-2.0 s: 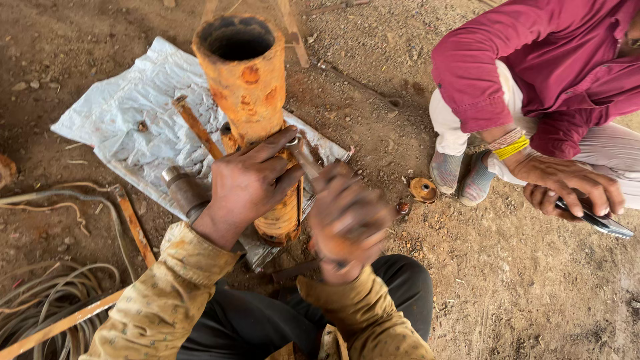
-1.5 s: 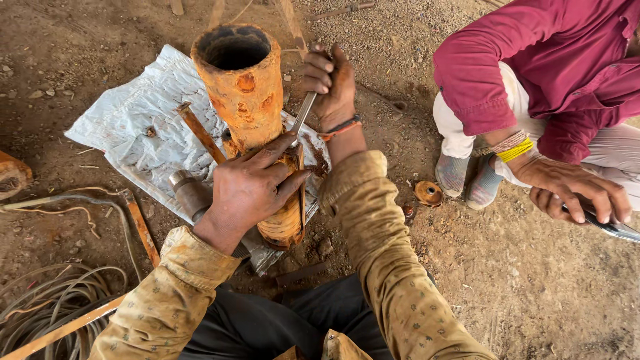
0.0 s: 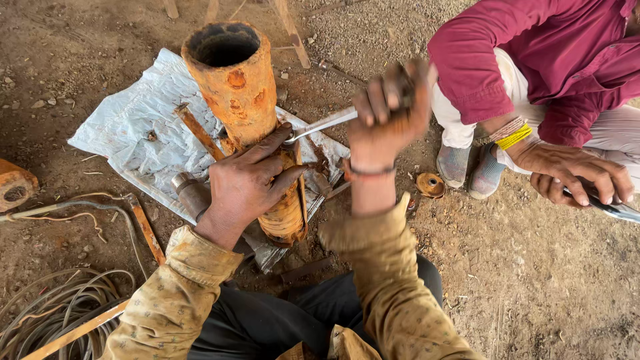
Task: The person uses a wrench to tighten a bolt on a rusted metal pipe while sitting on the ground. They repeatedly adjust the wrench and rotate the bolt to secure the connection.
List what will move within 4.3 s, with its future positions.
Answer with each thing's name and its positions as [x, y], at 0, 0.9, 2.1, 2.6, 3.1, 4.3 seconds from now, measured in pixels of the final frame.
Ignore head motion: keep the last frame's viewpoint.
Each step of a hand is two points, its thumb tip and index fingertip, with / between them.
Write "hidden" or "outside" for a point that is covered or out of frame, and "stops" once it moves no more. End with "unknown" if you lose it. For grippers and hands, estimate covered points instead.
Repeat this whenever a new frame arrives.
silver wrench: [338, 118] [322, 115] [306, 101] [284, 95] [296, 105] [316, 97]
right hand: [427, 85]/[408, 86] [367, 46]/[348, 48] [334, 35]/[321, 39] [276, 21]/[253, 25] [308, 38]/[302, 46] [344, 24]/[332, 31]

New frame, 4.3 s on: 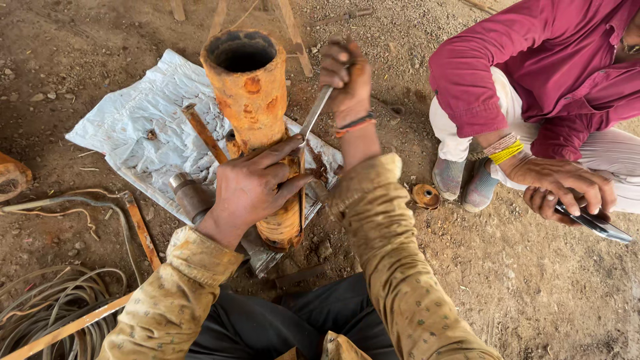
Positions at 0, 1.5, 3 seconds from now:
silver wrench: [319, 104] [341, 146] [307, 190]
right hand: [350, 35]/[338, 41] [428, 141]/[409, 131] [328, 286]/[306, 268]

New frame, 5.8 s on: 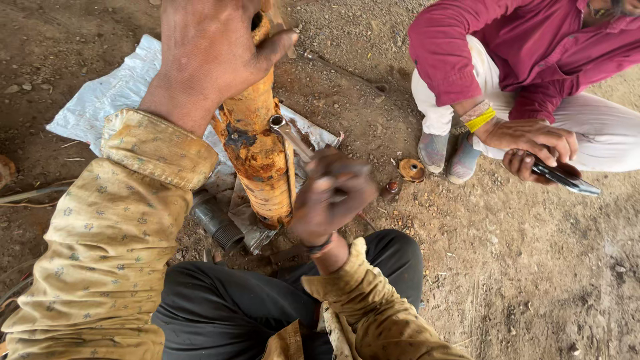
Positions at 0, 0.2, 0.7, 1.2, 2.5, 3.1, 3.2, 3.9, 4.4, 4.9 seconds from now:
rusty metal pipe assembly: [252, 115] [253, 131] [255, 157] [255, 157] [261, 119] [251, 127] [250, 128] [248, 130] [260, 115] [259, 111]
silver wrench: [303, 150] [303, 159] [336, 202] [285, 213] [300, 225] stops
rusty flat metal strap: [204, 112] [204, 112] [204, 112] [204, 112] [204, 112] [204, 112] [204, 112] [316, 141] [311, 130] [299, 138]
right hand: [327, 180]/[341, 177] [376, 188]/[375, 175] [368, 184]/[368, 179] [335, 203]/[336, 196] [253, 83]/[237, 76] [292, 141]/[295, 125] [290, 143]/[293, 126] [318, 140]/[315, 131] [303, 129]/[298, 121] [292, 139]/[290, 132]

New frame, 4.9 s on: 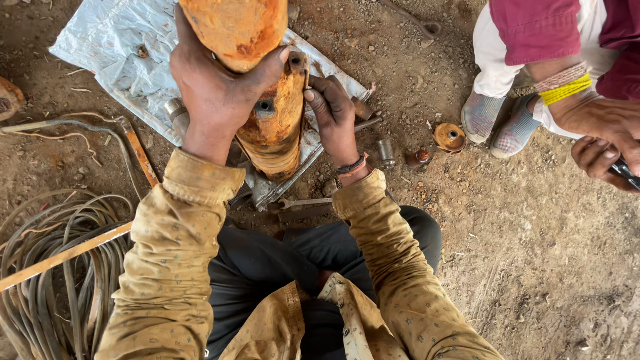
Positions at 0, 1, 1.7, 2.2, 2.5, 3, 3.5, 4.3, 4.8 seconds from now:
rusty metal pipe assembly: [255, 60] [257, 51] [261, 48] [274, 52] [269, 52] [265, 46] [268, 48] [274, 43] [271, 43]
small metal bolt: hidden hidden hidden hidden hidden hidden [331, 61] [310, 82] [307, 79]
left hand: [283, 57]/outside [320, 90]/[208, 57] [319, 84]/[214, 46] [318, 97]/[218, 53] [318, 101]/[217, 53] [314, 89]/[214, 47] [314, 90]/[218, 51] [314, 90]/[217, 45] [317, 86]/[215, 45]
right hand: [306, 93]/[306, 83] [315, 109]/[313, 97] outside [300, 39]/[315, 0] [282, 46]/outside [324, 30]/[308, 12] [335, 59]/[323, 55] [307, 74]/[301, 54] [314, 79]/[310, 64]

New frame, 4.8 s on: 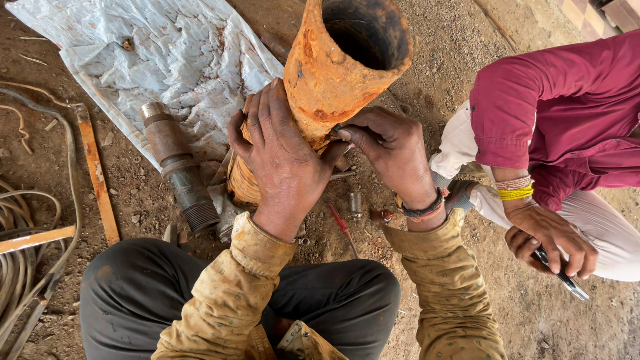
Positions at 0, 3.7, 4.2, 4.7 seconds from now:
rusty metal pipe assembly: [320, 95] hidden hidden [304, 146]
small metal bolt: [338, 133] [354, 123] hidden hidden
right hand: [345, 135]/[345, 121] [361, 122]/[366, 118] [366, 126]/[369, 117] [369, 144]/[365, 144]

